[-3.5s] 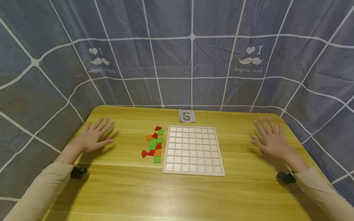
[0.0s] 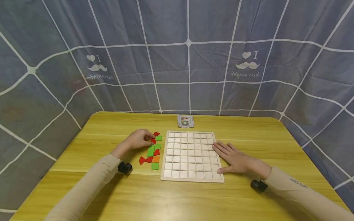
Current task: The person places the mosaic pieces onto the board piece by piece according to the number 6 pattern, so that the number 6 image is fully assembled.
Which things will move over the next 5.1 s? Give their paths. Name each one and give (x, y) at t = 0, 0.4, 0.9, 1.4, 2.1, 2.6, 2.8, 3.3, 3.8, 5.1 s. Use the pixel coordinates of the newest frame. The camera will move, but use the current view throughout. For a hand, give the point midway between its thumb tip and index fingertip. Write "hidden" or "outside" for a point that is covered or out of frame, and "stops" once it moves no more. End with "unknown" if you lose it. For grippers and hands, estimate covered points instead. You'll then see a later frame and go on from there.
red quarter-circle tile: (153, 141) (153, 141) (153, 141) (152, 141) (153, 139) (161, 139) (166, 139) (178, 139) (185, 138) (198, 140)
left hand: (152, 142) (151, 142) (151, 142) (150, 142) (150, 140) (159, 140) (164, 140) (176, 140) (184, 139) (196, 141)

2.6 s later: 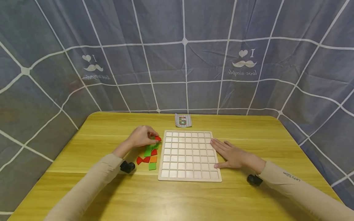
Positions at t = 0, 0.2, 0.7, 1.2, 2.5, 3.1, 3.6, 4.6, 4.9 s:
red quarter-circle tile: (158, 139) (163, 138) (176, 138) (183, 138) (196, 140) stops
left hand: (156, 139) (161, 139) (174, 139) (181, 139) (194, 140) (193, 141) (193, 141) (168, 136) (156, 137)

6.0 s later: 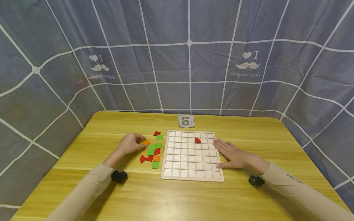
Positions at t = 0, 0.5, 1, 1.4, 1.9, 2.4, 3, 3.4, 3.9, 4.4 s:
orange square tile: (146, 142) (146, 142) (146, 143) (146, 142) (146, 142) (147, 135) (158, 132) (168, 132) (178, 135) (187, 138)
left hand: (144, 143) (144, 143) (144, 143) (144, 144) (143, 144) (145, 136) (157, 133) (166, 134) (178, 138) (186, 139)

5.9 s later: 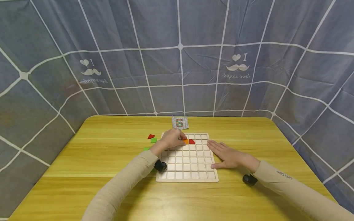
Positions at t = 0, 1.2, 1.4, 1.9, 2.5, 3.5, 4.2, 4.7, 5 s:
left hand: (185, 143) (160, 134) (153, 134) (148, 135) (149, 134) (146, 136) stops

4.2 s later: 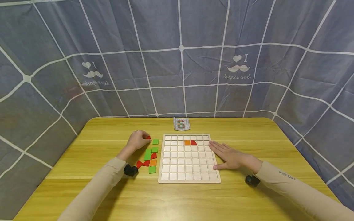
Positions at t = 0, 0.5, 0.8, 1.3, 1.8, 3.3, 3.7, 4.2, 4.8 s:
red quarter-circle tile: (148, 138) (148, 138) (148, 137) (155, 137) (164, 137) (181, 140) stops
left hand: (148, 139) (148, 139) (149, 139) (155, 139) (165, 139) (182, 143) stops

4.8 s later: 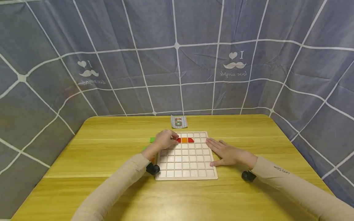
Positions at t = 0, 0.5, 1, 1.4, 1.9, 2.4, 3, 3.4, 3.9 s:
green square tile: (153, 140) (153, 140) (153, 140) (152, 139) (153, 139) (152, 140) (153, 139) (153, 138) (161, 140)
left hand: (177, 140) (163, 137) (152, 139) (150, 140) (150, 140) (150, 140) (150, 140) (151, 139) (159, 141)

